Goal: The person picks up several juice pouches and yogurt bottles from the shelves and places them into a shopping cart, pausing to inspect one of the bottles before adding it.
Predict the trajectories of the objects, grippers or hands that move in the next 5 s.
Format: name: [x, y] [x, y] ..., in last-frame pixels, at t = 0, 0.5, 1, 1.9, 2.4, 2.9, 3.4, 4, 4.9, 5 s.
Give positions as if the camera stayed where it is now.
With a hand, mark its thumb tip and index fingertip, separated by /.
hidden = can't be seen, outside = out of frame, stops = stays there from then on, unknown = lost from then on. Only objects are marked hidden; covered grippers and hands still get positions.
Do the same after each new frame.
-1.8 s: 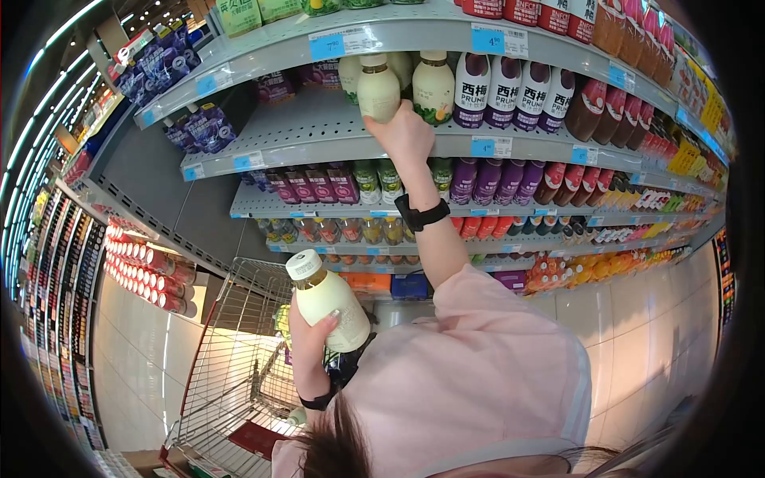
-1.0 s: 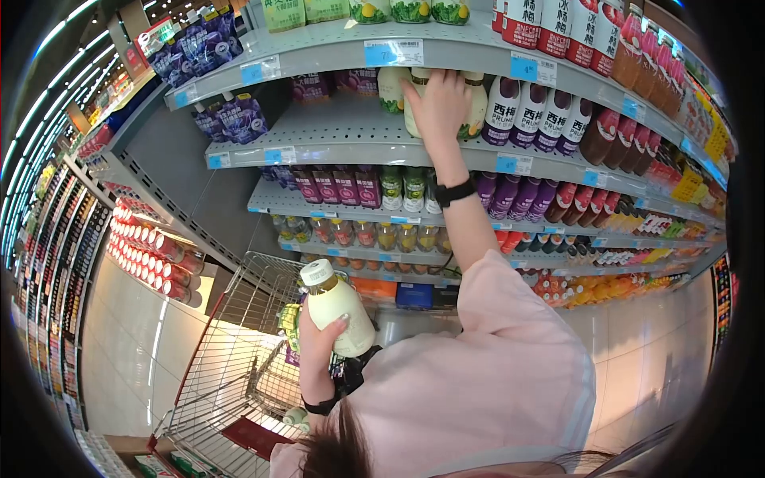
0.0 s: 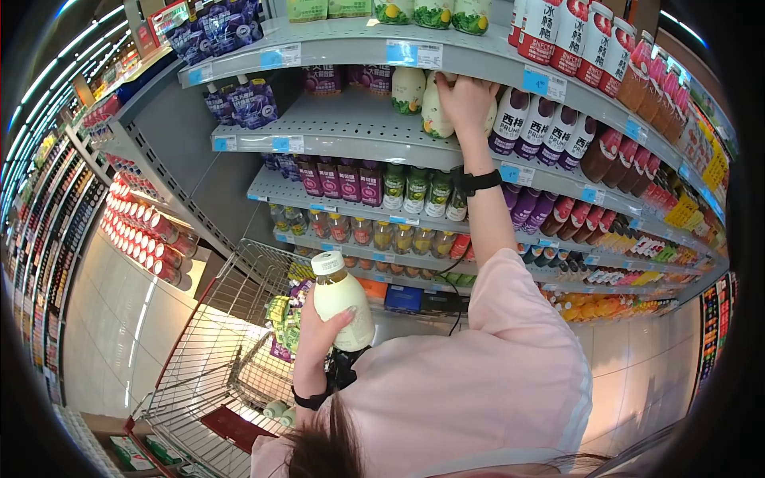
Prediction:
cream bottle with green leaf label: [342, 305] [360, 234] [389, 112] [403, 103] stops
left hand: [352, 311]/[336, 282] [370, 243]/[339, 209] [407, 116]/[372, 99] [410, 124]/[388, 96] [412, 125]/[389, 100] [326, 256]/[322, 243] [289, 396]/[286, 398] [305, 398]/[303, 397] [295, 394]/[295, 399] [294, 393]/[294, 398]
right hand: [435, 77]/[461, 57] [434, 75]/[449, 64] [469, 134]/[477, 112] [475, 138]/[478, 122] [476, 137]/[478, 124] [478, 138]/[484, 138] [483, 133]/[480, 119] [475, 143]/[474, 128] [467, 159]/[466, 151] [467, 159]/[466, 151]

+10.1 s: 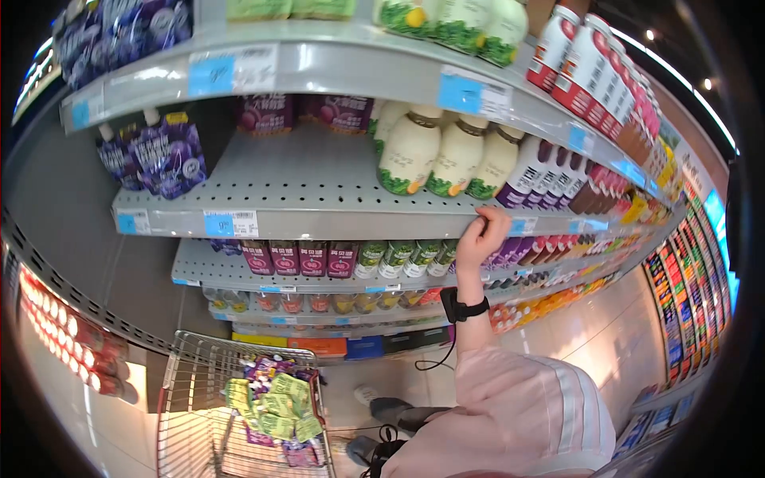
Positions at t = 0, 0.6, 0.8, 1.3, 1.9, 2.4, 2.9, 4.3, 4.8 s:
right hand: [483, 218]/[482, 211] [485, 225]/[489, 215] [487, 228]/[491, 215] [488, 229]/[492, 216] [490, 231]/[493, 216] [484, 225]/[483, 214] [482, 227]/[482, 213] [310, 238]/[309, 200] [308, 251]/[302, 215]

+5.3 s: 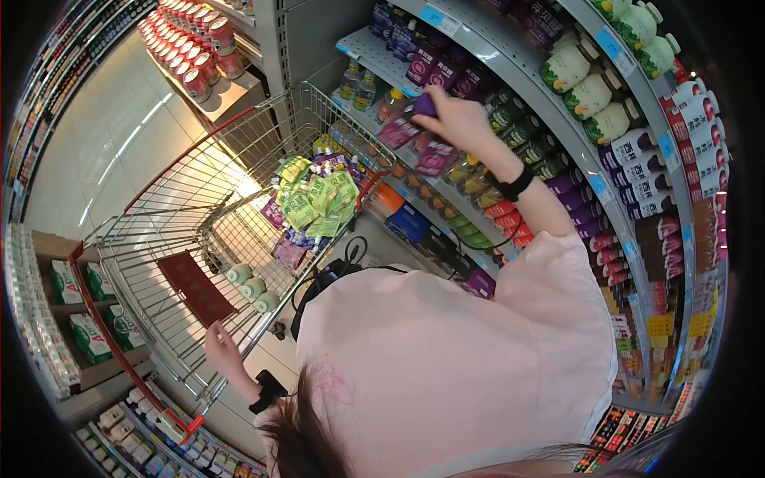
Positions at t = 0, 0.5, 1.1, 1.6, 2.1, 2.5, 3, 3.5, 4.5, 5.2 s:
pair of purple juice bottles: [422, 140] [260, 209] [216, 247] [223, 253] [217, 260] stops
pair of purple juice bottles: [433, 68] [433, 68] [433, 68] [433, 68] [433, 68] [433, 68] [430, 68] [430, 74] [237, 211] [201, 231]
left hand: [220, 326]/[218, 323] [209, 345]/[208, 347] [207, 350]/[205, 348] [207, 350]/[204, 347] [208, 350]/[207, 349] [208, 353]/[208, 352] [196, 352]/[199, 355] [196, 351]/[200, 355] [202, 350]/[206, 355] [203, 350]/[199, 349]
right hand: [416, 120]/[430, 96] [236, 208]/[234, 182] [193, 245]/[199, 231] [205, 255]/[210, 243] [207, 258]/[213, 249] [267, 211]/[270, 206] [437, 67]/[447, 47] [425, 46]/[437, 26] [210, 208]/[209, 187] [181, 233]/[181, 220]

